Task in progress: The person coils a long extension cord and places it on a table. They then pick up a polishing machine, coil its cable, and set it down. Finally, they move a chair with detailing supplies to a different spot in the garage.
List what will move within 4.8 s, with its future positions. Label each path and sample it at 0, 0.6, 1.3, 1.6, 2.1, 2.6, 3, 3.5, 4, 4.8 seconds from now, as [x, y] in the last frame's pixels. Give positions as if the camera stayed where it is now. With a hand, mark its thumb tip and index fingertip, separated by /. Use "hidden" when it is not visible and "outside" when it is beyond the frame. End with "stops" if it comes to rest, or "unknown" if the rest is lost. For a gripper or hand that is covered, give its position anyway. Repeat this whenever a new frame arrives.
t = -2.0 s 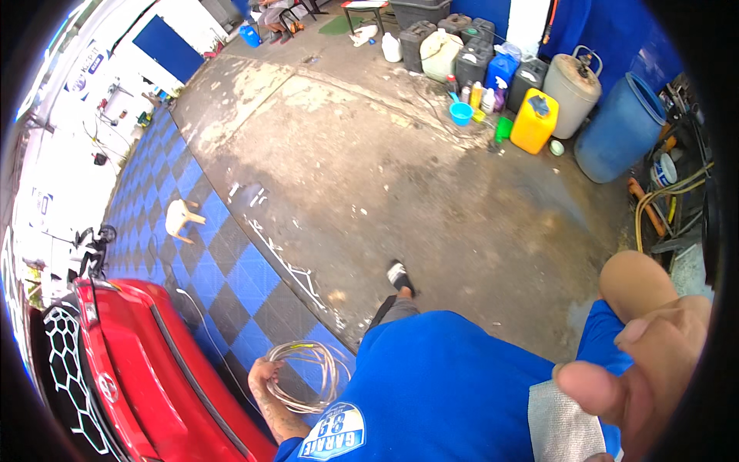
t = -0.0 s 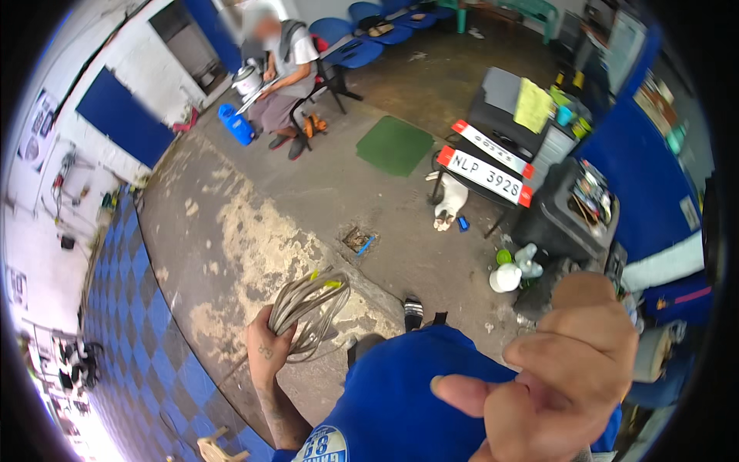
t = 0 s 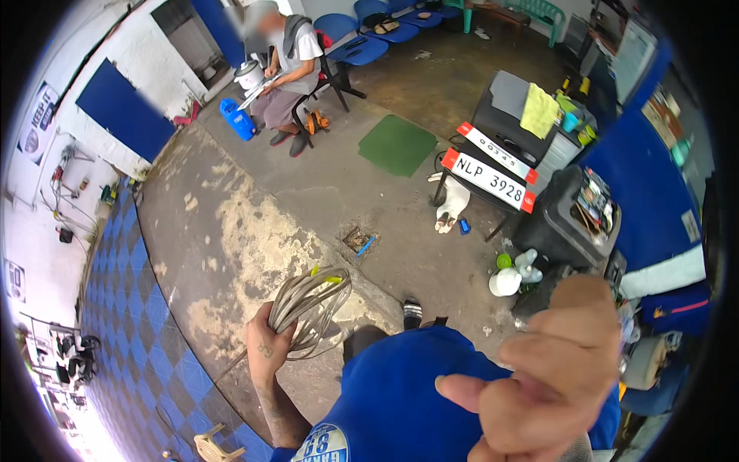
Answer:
coiled beige extension cord: [309, 312] [321, 136] [430, 43] [469, 56] [488, 107] [487, 97] stops
left hand: [293, 323]/[283, 310] [317, 128]/[321, 114] [378, 78]/[376, 78] [380, 74]/[378, 78] [372, 60]/[371, 64] [381, 66]/[379, 70] [385, 73]/[385, 77] [407, 55]/[408, 59] [424, 73]/[424, 76] [428, 132]/[428, 135]
right hand: [491, 389]/[513, 390] [324, 138]/[317, 119] [438, 33]/[444, 32] [478, 49]/[483, 50] [494, 105]/[496, 107] [483, 92]/[498, 102] [483, 85]/[502, 100] [455, 101]/[465, 112] [350, 118]/[345, 123] [345, 170]/[341, 178]

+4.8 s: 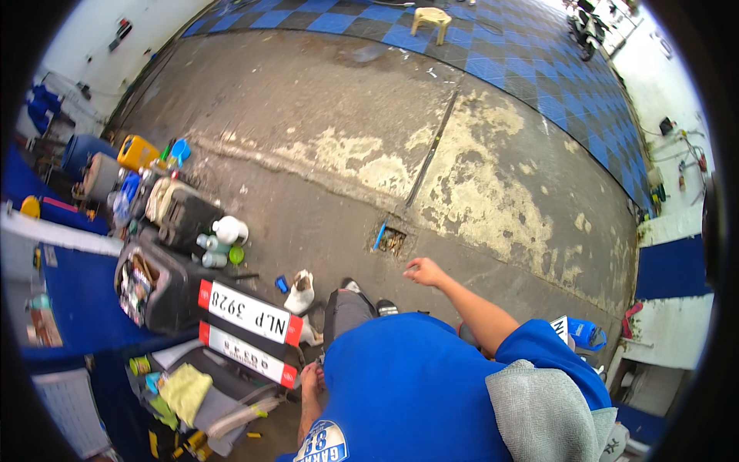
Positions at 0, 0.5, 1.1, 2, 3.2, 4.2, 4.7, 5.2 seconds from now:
left hand: [316, 362]/[317, 361] [238, 230]/[240, 235] [223, 116]/[224, 121] [174, 70]/[175, 75] [175, 26]/[175, 29] [199, 0]/[202, 1] outside outside
right hand: [405, 275]/[408, 268] [382, 181]/[389, 182] [346, 96]/[349, 101] [267, 36]/[270, 39] [233, 2]/[235, 3] outside outside outside

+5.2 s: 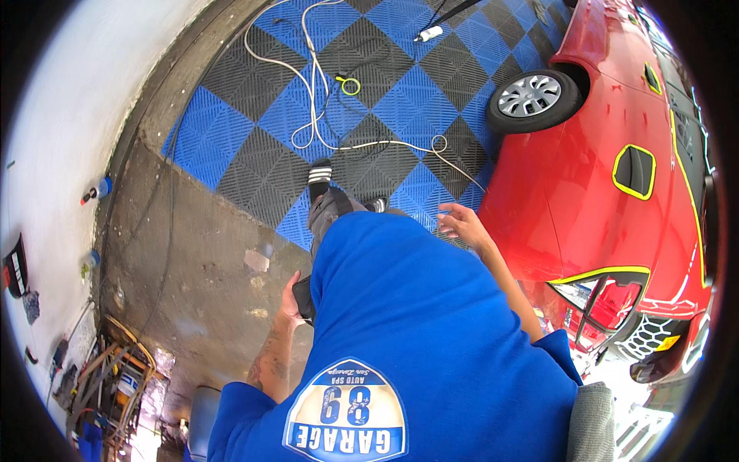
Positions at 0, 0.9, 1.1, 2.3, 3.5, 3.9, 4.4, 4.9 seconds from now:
left hand: [299, 270]/[325, 275] [305, 283]/[328, 282] [302, 280]/[325, 280] [262, 243]/[295, 258] [278, 264]/[301, 250] [273, 265]/[302, 250] [252, 248]/[286, 260] [205, 170]/[208, 175]
right hand: [440, 216]/[439, 210] [438, 193]/[434, 184] [407, 230]/[400, 223] [412, 249]/[406, 250] [396, 232]/[401, 223] [394, 239]/[400, 229] [413, 191]/[405, 188] [439, 251]/[435, 251]

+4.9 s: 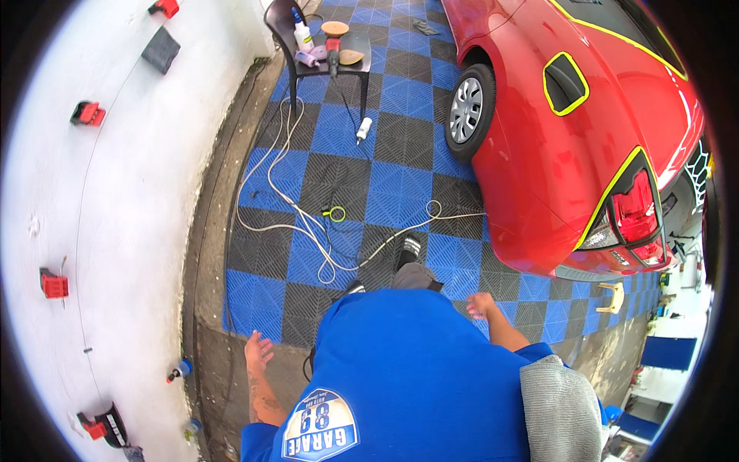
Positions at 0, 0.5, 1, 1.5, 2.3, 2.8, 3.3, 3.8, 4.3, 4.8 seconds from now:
left hand: [254, 331]/[260, 334] [294, 249]/[291, 254] [329, 160]/[324, 172] [342, 87]/[337, 98] [361, 48]/[360, 56] [356, 25]/[359, 30] [319, 2]/[323, 8] [373, 9]/[375, 12] outside [429, 1]/[429, 5]
right hand: [468, 299]/[466, 300] [456, 236]/[453, 238] [463, 137]/[462, 140] [455, 108]/[454, 111] [439, 38]/[440, 40] outside outside outside outside outside/[345, 7]

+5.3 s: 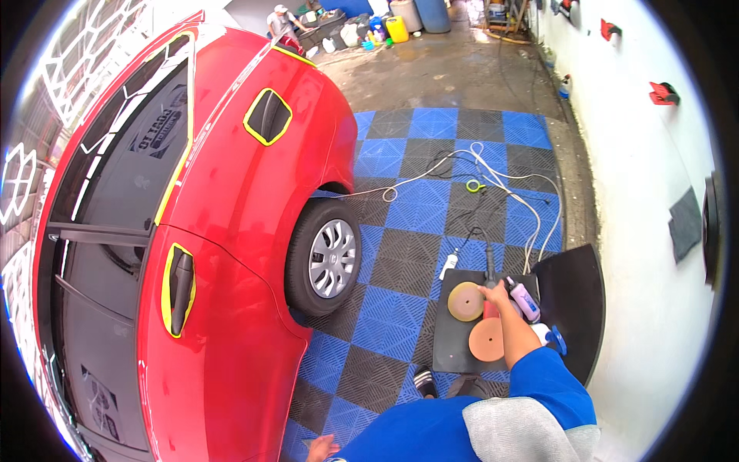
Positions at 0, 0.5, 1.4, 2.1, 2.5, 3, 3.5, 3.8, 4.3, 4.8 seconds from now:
red and grey corded polisher with orange pad: [491, 310] [489, 313] [455, 359] outside outside outside outside outside outside [342, 277]
left hand: [337, 436]/[340, 437] [369, 447]/[368, 448] [412, 455]/[388, 437] outside outside outside outside/[355, 455] [398, 422]/[388, 387] [331, 258]/[333, 263] [398, 123]/[405, 109]
right hand: [477, 290]/[502, 280] [481, 301]/[502, 282] [456, 318]/[451, 334] [372, 453]/[368, 458] outside outside outside outside/[488, 418] outside/[626, 381] [322, 327]/[369, 276]

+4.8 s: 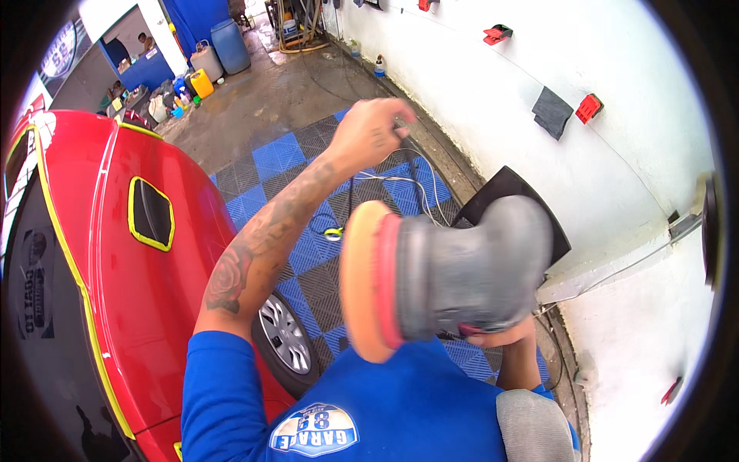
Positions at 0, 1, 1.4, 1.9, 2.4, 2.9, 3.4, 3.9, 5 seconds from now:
red and grey corded polisher with orange pad: [462, 283] [402, 42] [356, 58] [319, 51] [318, 27] [320, 2] [367, 12] outside outside
yellow-green masking tape roll: [333, 234] [333, 234] [333, 234] [333, 234] [333, 234] [287, 96] [304, 78] [319, 63] [322, 55]
left hand: [383, 136]/[385, 121] [300, 80]/[298, 87] [304, 16]/[306, 11] outside [235, 31]/[247, 29] [268, 43]/[266, 46] [305, 17]/[301, 14] [319, 19]/[313, 22] [322, 35]/[316, 39]
right hand: [470, 339]/[463, 270] [421, 64]/[397, 46] [360, 79]/[376, 54] [325, 66]/[336, 38] [303, 45]/[335, 24] [314, 19]/[316, 7] [351, 25]/[374, 15] [364, 5]/[353, 0] outside

